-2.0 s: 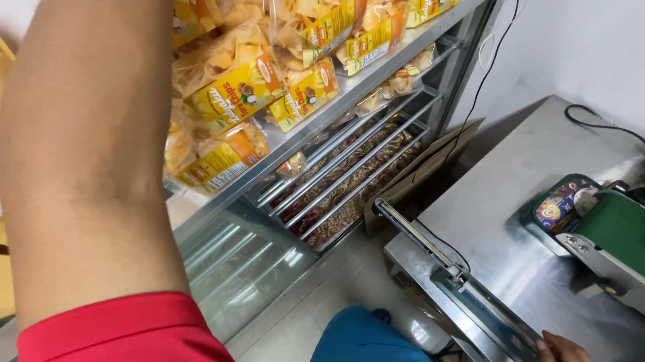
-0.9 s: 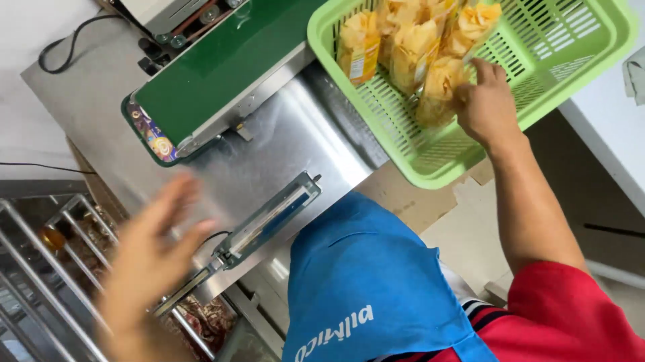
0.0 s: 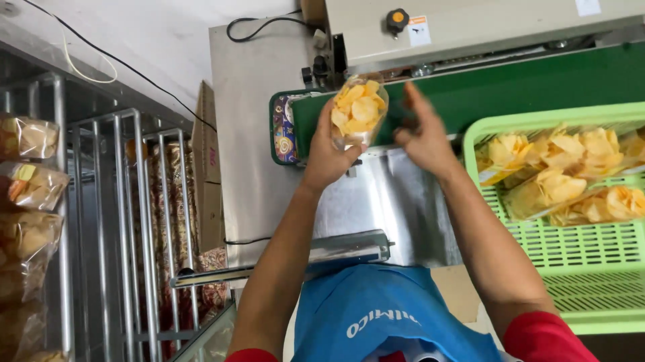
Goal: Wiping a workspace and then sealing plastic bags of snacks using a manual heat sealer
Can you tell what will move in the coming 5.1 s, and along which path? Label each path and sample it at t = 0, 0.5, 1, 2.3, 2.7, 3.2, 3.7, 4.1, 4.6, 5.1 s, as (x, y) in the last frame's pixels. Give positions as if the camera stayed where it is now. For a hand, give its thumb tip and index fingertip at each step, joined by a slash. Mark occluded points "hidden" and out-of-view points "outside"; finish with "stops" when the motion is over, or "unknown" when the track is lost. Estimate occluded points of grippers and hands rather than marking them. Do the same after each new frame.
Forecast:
clear bag of chips with yellow label: (358, 113) (359, 100) (367, 107) (359, 102) (357, 87) (358, 98) (356, 101) (358, 101) (360, 110) (362, 115)
left hand: (367, 148)/(336, 97) (391, 151)/(325, 77) (397, 152)/(338, 90) (380, 133)/(334, 91) (367, 122)/(317, 77) (354, 114)/(347, 102) (354, 110)/(341, 97) (360, 118)/(343, 103) (363, 133)/(359, 124) (366, 135)/(357, 131)
right hand: (398, 132)/(406, 80) (344, 144)/(383, 73) (351, 145)/(395, 76) (348, 149)/(368, 91) (358, 126)/(379, 68) (368, 120)/(374, 99) (363, 117)/(376, 95) (372, 123)/(383, 102) (366, 134)/(374, 114) (371, 133)/(383, 125)

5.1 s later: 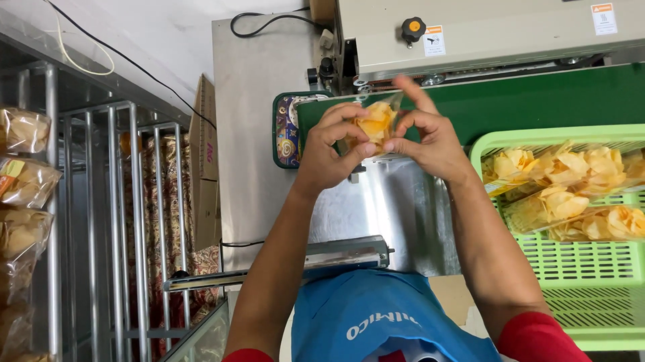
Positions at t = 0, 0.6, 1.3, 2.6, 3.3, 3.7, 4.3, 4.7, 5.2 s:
clear bag of chips with yellow label: (373, 125) (375, 132) (355, 147) (366, 142) (366, 141) (367, 135) (357, 148) (357, 148) (366, 148)
left hand: (377, 147)/(367, 141) (372, 138)/(361, 136) (342, 130)/(340, 135) (362, 131)/(351, 110) (363, 128)/(357, 125) (360, 124)/(355, 123) (348, 118)/(348, 120) (344, 115)/(342, 121) (355, 123)/(349, 124)
right hand: (382, 143)/(394, 135) (379, 143)/(399, 91) (368, 140)/(369, 132) (374, 125)/(378, 121) (378, 128)/(380, 120) (376, 130)/(381, 120) (369, 115)/(372, 111) (371, 120)/(371, 114) (372, 126)/(374, 122)

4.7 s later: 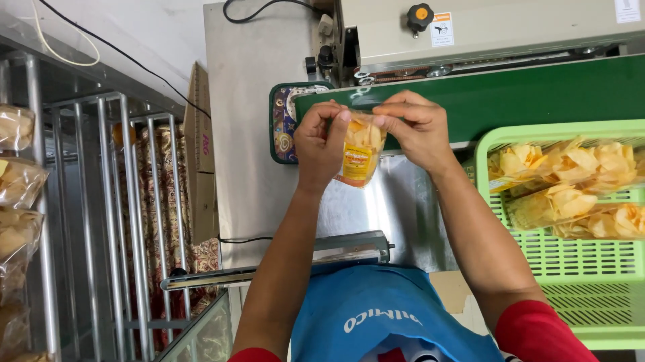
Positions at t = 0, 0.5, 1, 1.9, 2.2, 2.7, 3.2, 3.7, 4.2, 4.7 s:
clear bag of chips with yellow label: (360, 148) (369, 148) (366, 147) (375, 128) stops
left hand: (346, 113)/(344, 119) (358, 122)/(351, 123) (365, 126)/(356, 120) (366, 122)/(366, 111) (368, 119)/(370, 108) (365, 114)/(373, 99) (373, 114)/(374, 90) (364, 116)/(362, 80) (373, 110)/(374, 85) (354, 109)/(357, 96)
right hand: (374, 118)/(374, 111) (376, 124)/(377, 120) (379, 122)/(379, 102) (388, 115)/(385, 108) (389, 111)/(383, 109) (384, 111)/(388, 115) (384, 112)/(385, 116) (389, 105)/(390, 109) (388, 108)/(388, 110) (386, 106)/(385, 107)

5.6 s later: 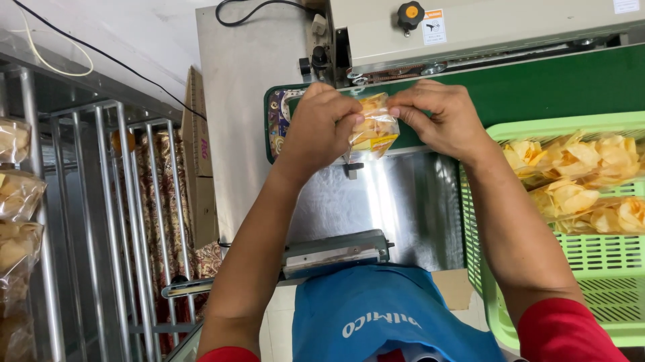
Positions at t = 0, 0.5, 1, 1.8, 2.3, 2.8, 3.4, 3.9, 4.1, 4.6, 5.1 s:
clear bag of chips with yellow label: (372, 127) (375, 134) (373, 141) (322, 211) (305, 224) (301, 234) (301, 241) (298, 239) (300, 235) (294, 235) (304, 214)
left hand: (359, 116)/(362, 112) (363, 114)/(363, 114) (360, 125)/(359, 122) (315, 230)/(314, 232) (302, 262)/(304, 260) (302, 276)/(305, 270) (299, 286)/(301, 281) (309, 297)/(305, 283) (312, 291)/(310, 278) (310, 287)/(313, 266) (315, 281)/(316, 267)
right hand: (389, 108)/(387, 111) (396, 110)/(388, 114) (393, 117)/(386, 114) (338, 230)/(336, 232) (323, 263)/(316, 260) (322, 277)/(318, 268) (320, 279)/(318, 271) (320, 276)/(318, 270) (325, 274)/(323, 270) (296, 247)/(295, 211) (233, 286)/(219, 259)

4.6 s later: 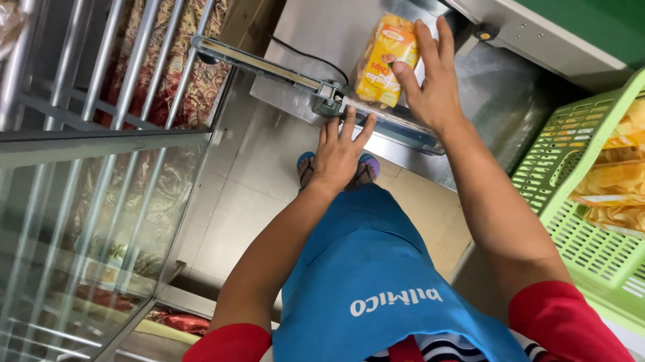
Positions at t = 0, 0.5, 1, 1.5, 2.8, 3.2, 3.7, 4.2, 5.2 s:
clear bag of chips with yellow label: (387, 62) (398, 54) (398, 48) (396, 54) (401, 51) (401, 49) (400, 50) (402, 47) (397, 49)
blue-grey heat sealer lever arm: (258, 65) (258, 65) (378, 96) (394, 109) (392, 106) (392, 104) (391, 104) (403, 104) (272, 36)
left hand: (346, 142)/(372, 117) (355, 139)/(368, 124) (350, 139)/(376, 112) (356, 139)/(376, 115) (357, 134)/(378, 111) (357, 134)/(378, 111) (357, 134)/(378, 111) (356, 132)/(379, 108) (353, 85)/(365, 60)
right hand: (398, 65)/(419, 25) (288, 76)/(294, 31) (469, 98)/(432, 87) (442, 121)/(444, 119) (438, 115)/(437, 125) (440, 114)/(436, 123) (443, 113)/(438, 122) (470, 104)/(468, 101) (380, 119)/(389, 104)

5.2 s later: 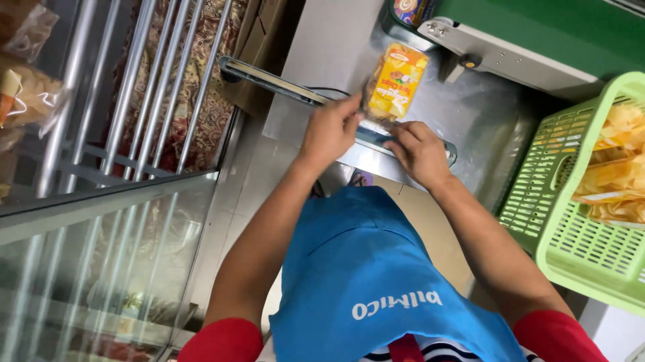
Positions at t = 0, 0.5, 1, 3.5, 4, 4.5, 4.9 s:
clear bag of chips with yellow label: (611, 182) (611, 182) (611, 182) hidden outside outside outside
left hand: (359, 117)/(367, 95) (424, 81)/(380, 53) (434, 83)/(380, 56) unknown
right hand: (386, 145)/(393, 130) (397, 141)/(390, 132) (393, 134)/(389, 131) (486, 105)/(493, 90) (629, 197)/(643, 194) outside (563, 29)/outside

